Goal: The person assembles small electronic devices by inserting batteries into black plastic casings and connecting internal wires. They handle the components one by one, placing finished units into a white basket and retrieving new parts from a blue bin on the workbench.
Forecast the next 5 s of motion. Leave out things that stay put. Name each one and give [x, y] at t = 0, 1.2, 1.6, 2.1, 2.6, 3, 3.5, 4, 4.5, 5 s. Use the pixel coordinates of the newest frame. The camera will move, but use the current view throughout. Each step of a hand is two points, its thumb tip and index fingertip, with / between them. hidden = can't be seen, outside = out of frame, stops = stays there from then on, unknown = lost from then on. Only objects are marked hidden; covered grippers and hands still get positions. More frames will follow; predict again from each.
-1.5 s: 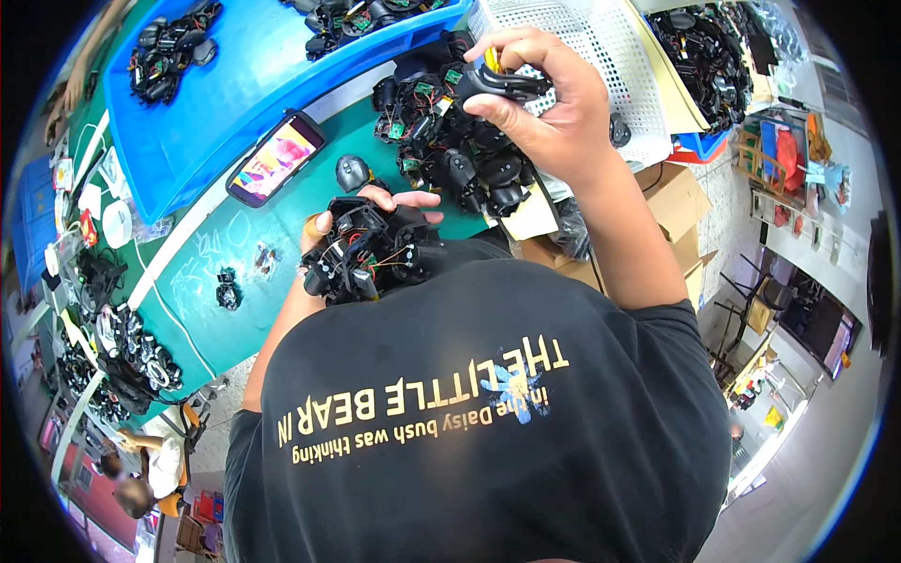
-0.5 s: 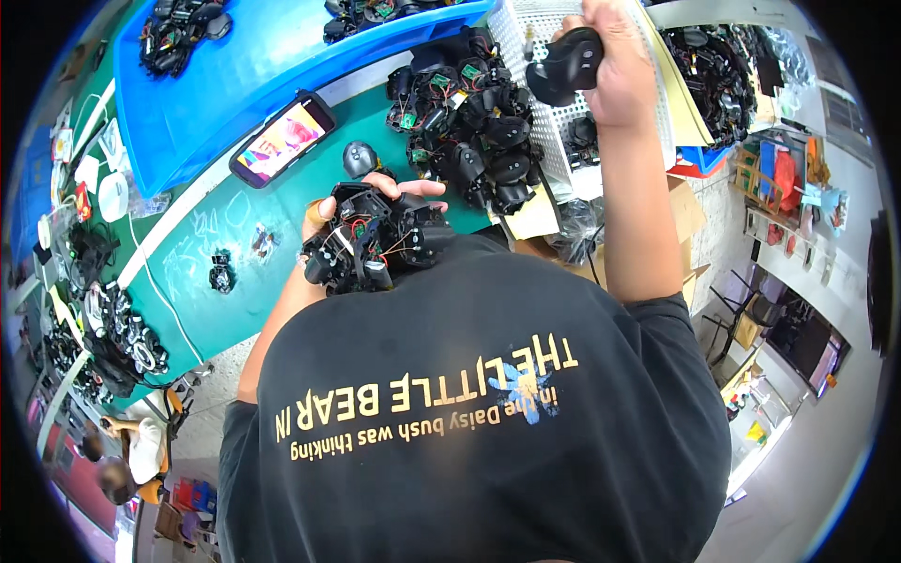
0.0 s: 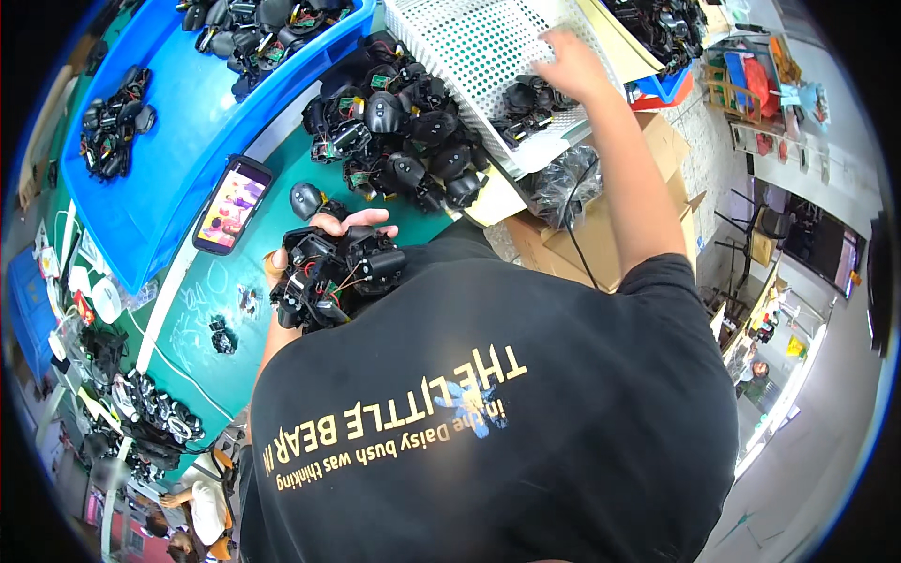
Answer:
bunch of black wired casings: [335, 276] [334, 296] [330, 308] [305, 305] [296, 312] [289, 311] [296, 330] [298, 357] [288, 348] [287, 334]
black casing with circuit board: hidden [473, 78] [439, 59] [375, 108] [381, 221] [406, 153] hidden hidden hidden hidden
black casing with dangling cover: hidden hidden hidden hidden hidden hidden [424, 244] [391, 246] [373, 236] [332, 284]
left hand: [273, 251]/[336, 226] [274, 278]/[339, 245] [283, 304]/[359, 276] [287, 292]/[353, 271] [289, 316]/[346, 279] [252, 325]/[304, 284] [248, 335]/[288, 296] [250, 358]/[283, 319] [237, 348]/[276, 297] [234, 333]/[277, 278]
right hand: [534, 63]/[545, 39] [429, 165]/[442, 33] outside outside/[349, 65] [381, 168]/[347, 220] [396, 187]/[398, 176] [462, 254]/[431, 243] [425, 248]/[400, 237] [415, 235]/[385, 250] [372, 284]/[346, 308]

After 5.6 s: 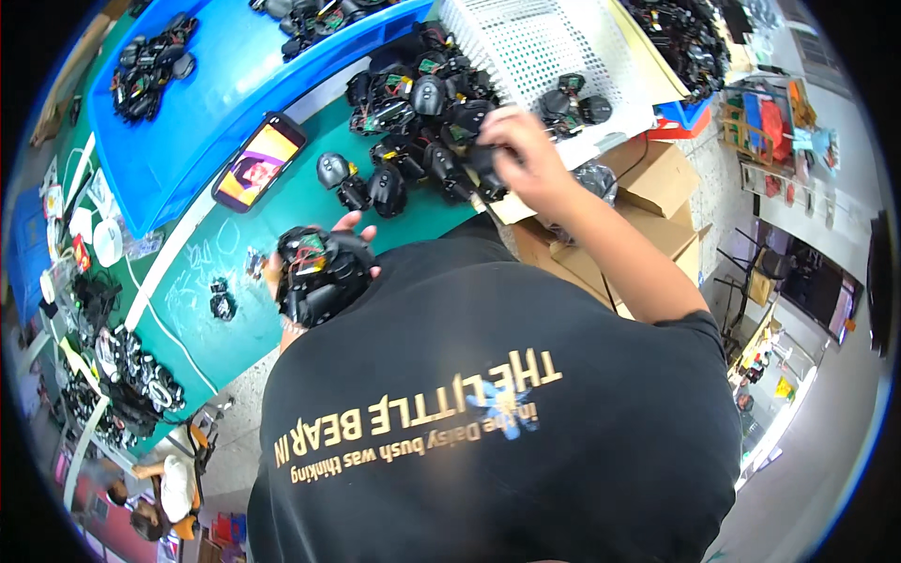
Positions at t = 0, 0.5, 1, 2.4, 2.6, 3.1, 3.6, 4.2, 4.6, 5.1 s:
bunch of black wired casings: [324, 273] [329, 267] [341, 290] [327, 306] [323, 307] [325, 270] [336, 250] [340, 256] [368, 225] [361, 166]
black casing with motor: hidden hidden [460, 152] [450, 171] [408, 266] [389, 258] [397, 274] [383, 239] [406, 190] [440, 97]
left hand: [266, 256]/[313, 229] [300, 234]/[363, 212] [328, 260]/[380, 262] [288, 281]/[355, 271] [292, 281]/[360, 272] [278, 247]/[339, 208] [285, 228]/[343, 184] [295, 220]/[353, 193] [326, 189]/[375, 173] [315, 135]/[373, 107]
right hand: [503, 153]/[488, 141] [396, 289]/[354, 290] [373, 263]/[354, 245] [449, 165]/[456, 148] [423, 228]/[402, 224] [410, 250]/[386, 229] [438, 292]/[391, 260] [399, 256]/[377, 200] [402, 187]/[404, 148] [474, 54]/[422, 67]

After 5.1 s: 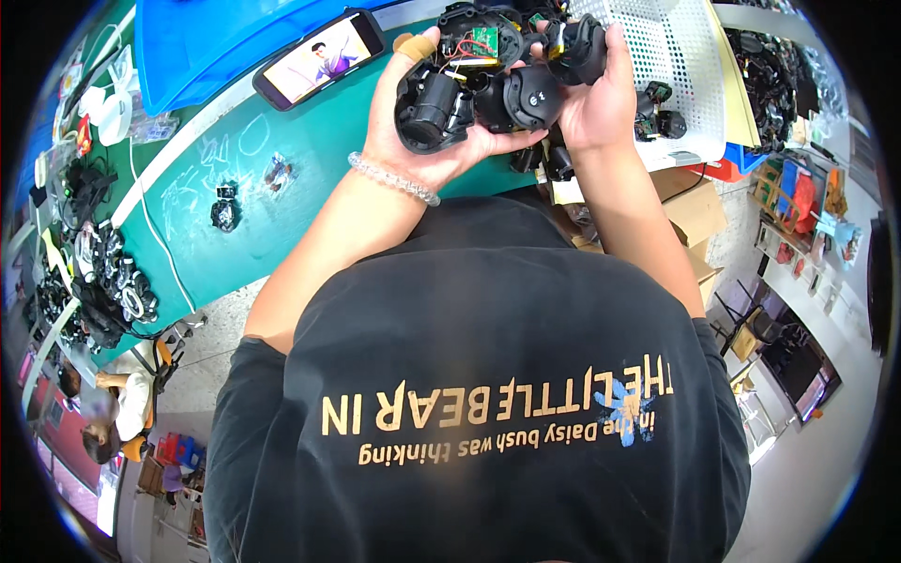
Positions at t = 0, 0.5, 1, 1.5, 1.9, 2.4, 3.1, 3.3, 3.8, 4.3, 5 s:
bunch of black wired casings: [469, 84] [459, 80] [468, 142] [401, 152] [422, 201] [607, 143] [396, 151] [359, 165] [336, 172] [356, 171] [462, 138]
black casing with motor: [574, 51] [568, 48] [559, 158] [559, 115] hidden hidden hidden hidden hidden hidden hidden
dark casing with red wires: hidden hidden [672, 123] [672, 123] [672, 123] [643, 98] [494, 77] [414, 108] [364, 129] [507, 50] hidden
dark casing with yellow battery: hidden hidden hidden hidden hidden hidden hidden hidden hidden [680, 116] [652, 121]
left hand: [430, 31]/[504, 29] outside/[510, 2] [441, 70]/[523, 89] [367, 86]/[455, 88] [457, 93]/[498, 100] [583, 105]/[612, 137] [338, 118]/[411, 109] [315, 128]/[383, 112] [279, 155]/[377, 138] [290, 143]/[350, 132] [404, 84]/[477, 96]
right hand: [620, 27]/[557, 16] [579, 29]/[535, 20] [558, 103]/[531, 103] [597, 74]/[564, 62] [495, 198]/[496, 174] [651, 100]/[653, 72] [517, 33]/[505, 37] [414, 70]/[401, 80] [348, 107]/[334, 104] [517, 42]/[508, 27] [660, 132]/[655, 103]

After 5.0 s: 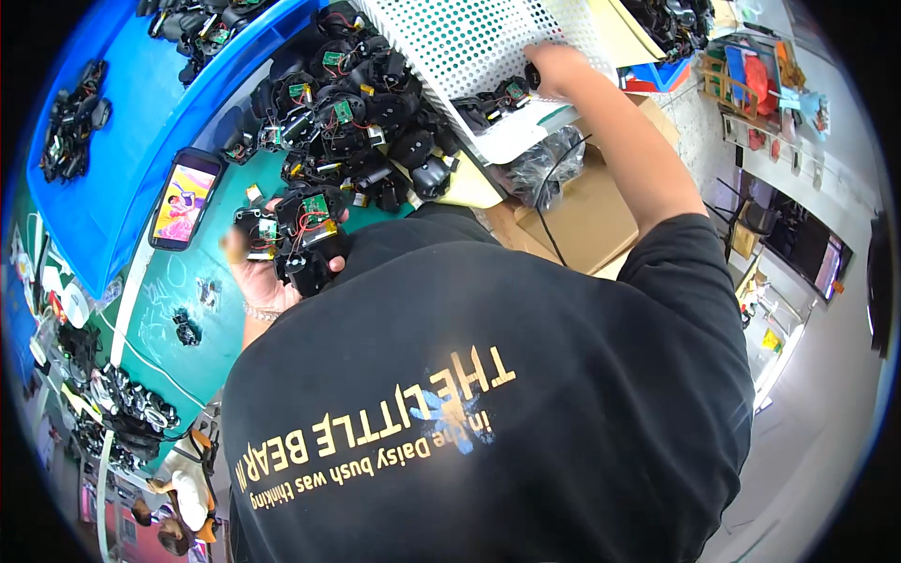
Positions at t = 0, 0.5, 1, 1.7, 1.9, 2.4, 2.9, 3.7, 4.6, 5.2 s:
bunch of black wired casings: [293, 239] [273, 242] [259, 265] [259, 272] [262, 265] [257, 293] [243, 301] [248, 292] [256, 290] [269, 258]
dark casing with yellow battery: [524, 82] [397, 82] [161, 286] [137, 344] [124, 371] [145, 271] hidden hidden hidden hidden
dark rounded casing with buttons: [232, 137] [232, 137] [232, 137] [232, 137] [232, 137] [232, 137] [246, 121] [216, 181] hidden hidden
left hand: [223, 231]/[295, 186] [206, 238]/[257, 197] [196, 271]/[235, 233] [200, 278]/[233, 245] [206, 263]/[240, 235] [196, 304]/[240, 252] [187, 311]/[228, 263] [189, 298]/[230, 252] [223, 261]/[257, 233] [231, 243]/[278, 201]
right hand: [546, 84]/[531, 53] [447, 109]/[404, 40] [293, 206]/[196, 95] [203, 233]/[197, 186] [223, 354]/[204, 312] [199, 167]/[200, 157] [265, 117]/[236, 105] [205, 125]/[189, 179] [270, 319]/[259, 311] [288, 300]/[234, 263]

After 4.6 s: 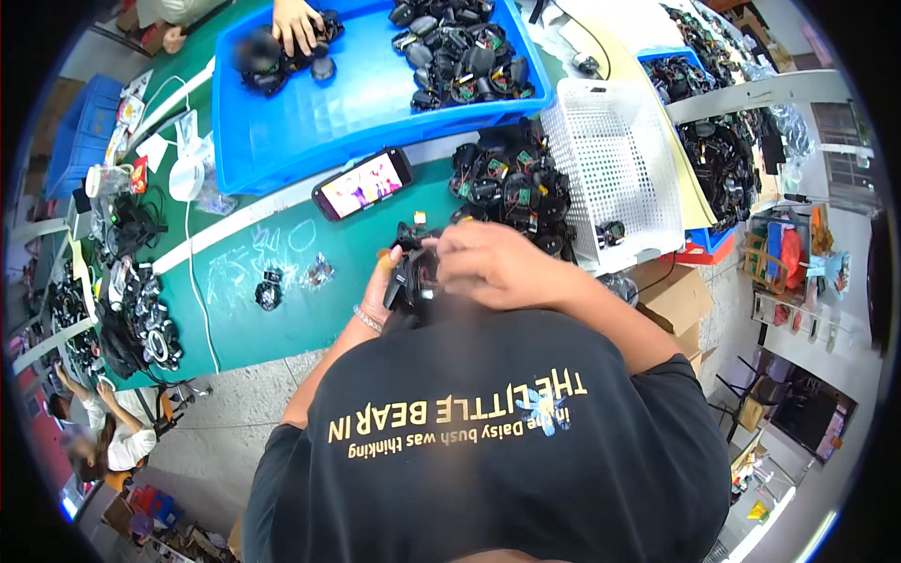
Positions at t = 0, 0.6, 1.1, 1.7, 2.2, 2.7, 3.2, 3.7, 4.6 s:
bunch of black wired casings: [415, 279] [454, 258] [417, 266] outside outside [469, 10] [469, 10] [469, 10] hidden
open black casing with wires: [610, 235] [610, 235] [610, 235] [610, 235] [610, 235] [610, 235] [604, 220] [601, 213] [568, 227]
left hand: [392, 244]/[426, 243] [432, 229]/[465, 228] [396, 231]/[414, 234] outside [450, 4]/outside [401, 33]/[395, 19] [444, 196]/[451, 181] [566, 163]/[574, 169] [548, 247]/[552, 230]
right hand: [451, 292]/[450, 281] [475, 285]/[472, 233] [434, 296]/[415, 234] outside [469, 14]/outside [622, 212]/[629, 192] [615, 230]/[611, 211] [611, 228]/[603, 204] [568, 244]/[561, 211]

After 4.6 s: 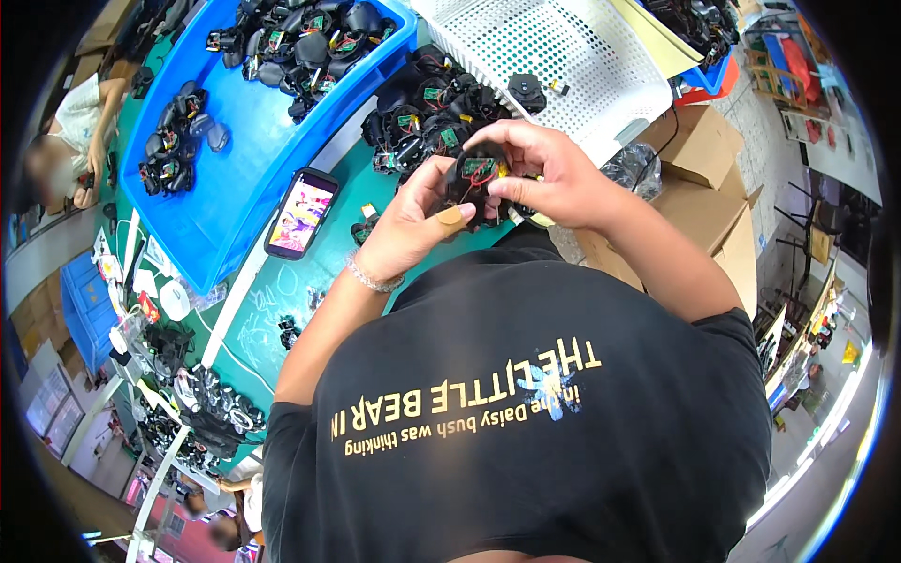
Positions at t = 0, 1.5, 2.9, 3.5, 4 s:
open black casing with wires: [476, 176] [392, 231] [395, 136] hidden hidden
small black part with wired battery: [531, 91] [523, 90] [563, 89] [569, 83] [442, 269]
left hand: [472, 204]/[473, 178] [379, 215]/[392, 213] [395, 132]/[396, 121] [543, 42]/[526, 29] [390, 337]/[445, 280]
right hand: [490, 193]/[465, 155] [555, 104]/[552, 90] [594, 84]/[582, 72] [607, 67]/[596, 62] [428, 315]/[420, 310]

